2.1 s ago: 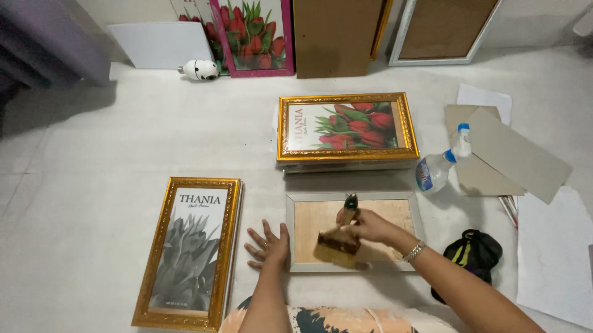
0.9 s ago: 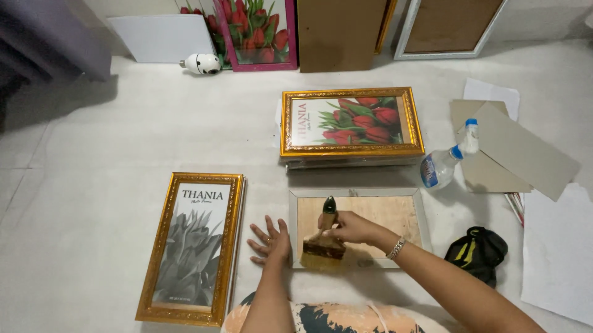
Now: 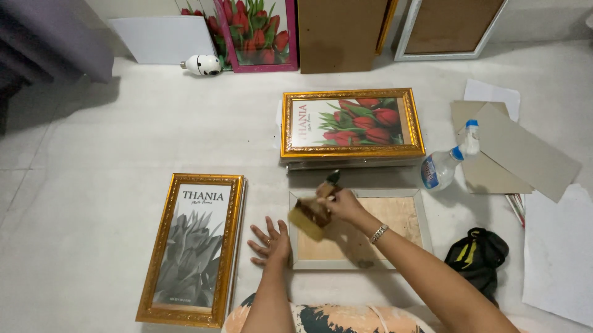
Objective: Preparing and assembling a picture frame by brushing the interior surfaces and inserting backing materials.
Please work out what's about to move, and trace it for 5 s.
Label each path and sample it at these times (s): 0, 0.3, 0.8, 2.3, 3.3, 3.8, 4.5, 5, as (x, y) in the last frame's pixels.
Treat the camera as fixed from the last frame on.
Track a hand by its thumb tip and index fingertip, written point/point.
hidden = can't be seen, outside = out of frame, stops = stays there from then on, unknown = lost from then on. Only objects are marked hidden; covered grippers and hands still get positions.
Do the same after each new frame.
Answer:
wide paintbrush: (315, 211) (315, 234) (306, 201) (300, 218) (336, 231) (344, 245) (356, 259) (349, 249)
right hand: (316, 202)/(320, 198) (319, 216)/(318, 212) (308, 192)/(312, 190) (303, 216)/(310, 212) (329, 236)/(333, 224) (348, 246)/(352, 246) (348, 263)/(351, 253) (356, 248)/(360, 240)

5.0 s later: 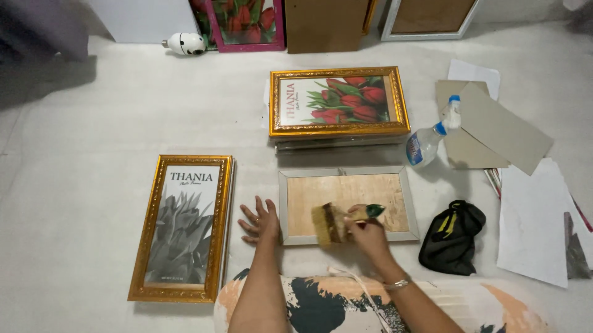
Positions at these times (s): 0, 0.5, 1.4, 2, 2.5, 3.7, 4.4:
wide paintbrush: (337, 222) (389, 215) (385, 162) (352, 172) (325, 213) (304, 222) (299, 212)
left hand: (267, 200)/(255, 199) (295, 201)/(257, 196) (299, 205)/(257, 193) (299, 209)/(256, 194) (276, 197)/(255, 198) (270, 197)/(256, 198) (268, 197)/(257, 198)
right hand: (344, 221)/(348, 213) (401, 208)/(397, 198) (386, 160)/(393, 158) (358, 169)/(359, 163) (326, 198)/(328, 194) (303, 208)/(302, 199) (299, 202)/(301, 198)

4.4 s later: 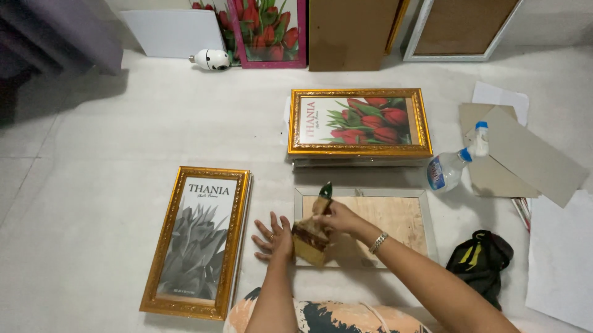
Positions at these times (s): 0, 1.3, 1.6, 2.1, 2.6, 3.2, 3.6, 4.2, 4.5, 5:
wide paintbrush: (312, 234) (444, 200) (360, 204) (321, 221) (439, 221) (308, 230) (372, 233) (372, 245) (312, 243) (410, 237)
left hand: (281, 216)/(270, 215) (286, 214)/(270, 215) (284, 215)/(269, 215) (281, 215)/(269, 214) (283, 215)/(269, 214) (278, 216)/(268, 213) (281, 215)/(269, 214) (284, 215)/(270, 214) (281, 216)/(270, 212) (305, 220)/(271, 211)
right hand: (312, 224)/(315, 219) (440, 202)/(451, 204) (358, 208)/(359, 197) (330, 220)/(336, 217) (426, 220)/(449, 216) (314, 230)/(322, 223) (383, 235)/(388, 236) (367, 248)/(372, 234) (321, 241)/(323, 230) (421, 236)/(426, 232)

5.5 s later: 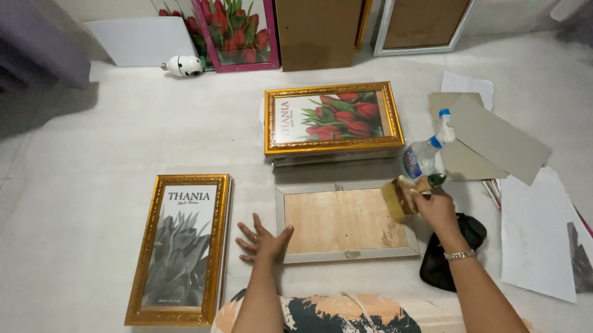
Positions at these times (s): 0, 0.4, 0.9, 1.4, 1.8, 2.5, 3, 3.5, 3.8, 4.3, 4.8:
wide paintbrush: (404, 195) (404, 185) (368, 176) (325, 181) (301, 210) (299, 194) (416, 189) (295, 235) (339, 232) (373, 243) (313, 251)
left hand: (293, 224)/(254, 214) (294, 225)/(253, 214) (292, 224)/(253, 214) (269, 217)/(254, 217) (263, 218)/(252, 217) (263, 221)/(254, 217) (269, 225)/(261, 224) (275, 240)/(274, 235) (272, 235)/(272, 231) (272, 235)/(275, 234) (269, 236)/(270, 234)
right hand: (411, 191)/(423, 184) (409, 181)/(417, 180) (361, 180)/(375, 183) (326, 185)/(329, 180) (306, 202)/(308, 200) (299, 187)/(308, 185) (409, 188)/(419, 177) (291, 234)/(293, 223) (345, 221)/(348, 214) (375, 242)/(372, 229) (316, 243)/(321, 235)

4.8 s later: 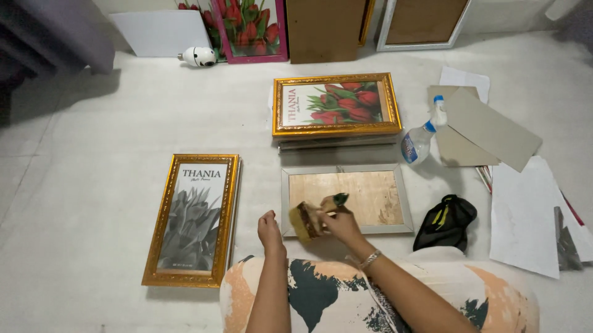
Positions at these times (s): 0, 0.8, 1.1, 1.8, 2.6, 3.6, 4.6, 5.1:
wide paintbrush: (311, 217) (429, 185) stops
plywood backing board: (346, 200) (346, 200) (346, 200) (346, 200) (346, 200) (347, 200) (345, 199) (340, 158)
left hand: (271, 212)/(272, 211) (280, 205)/(282, 207) (281, 207)/(281, 208) (296, 215)/(279, 211) (288, 208)/(293, 219) (277, 202)/(285, 214) (290, 219)/(280, 206) (292, 218)/(281, 205)
right hand: (314, 215)/(319, 209) (434, 203)/(414, 200) (431, 208)/(416, 202) (359, 215)/(357, 203) (307, 234)/(304, 214) (298, 227)/(288, 220) (345, 213)/(335, 205) (365, 159)/(358, 155)

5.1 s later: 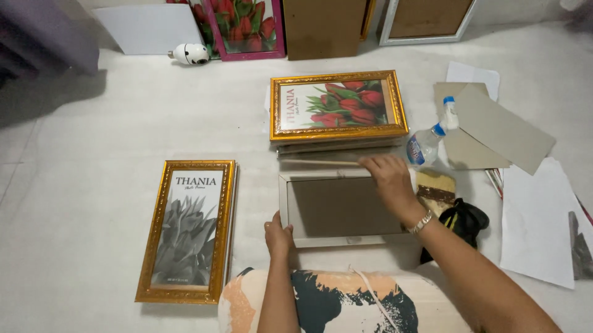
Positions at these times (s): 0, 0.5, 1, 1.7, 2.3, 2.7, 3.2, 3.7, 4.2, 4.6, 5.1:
plywood backing board: (341, 164) (347, 149) (346, 146) (341, 146) stops
grey cardboard sheet: (345, 208) (345, 208) (345, 208) (337, 206) (338, 205) (416, 214) (526, 141) (468, 131) stops
left hand: (291, 227)/(280, 213) (289, 226)/(278, 207) (290, 226)/(278, 208) (300, 234)/(276, 208) (300, 234)/(276, 207) (294, 217)/(275, 211) (289, 216)/(275, 211) (292, 214)/(277, 209) (290, 215)/(278, 207) (290, 218)/(278, 209) (288, 228)/(277, 207)
right hand: (368, 167)/(360, 163) (362, 148)/(351, 136) (371, 156)/(372, 141) (393, 223)/(395, 215) (387, 210)/(399, 208) (489, 207)/(487, 197) (550, 182)/(568, 179) (448, 150)/(469, 132) (434, 135)/(453, 128) (427, 177)/(451, 167) (448, 211)/(465, 196)

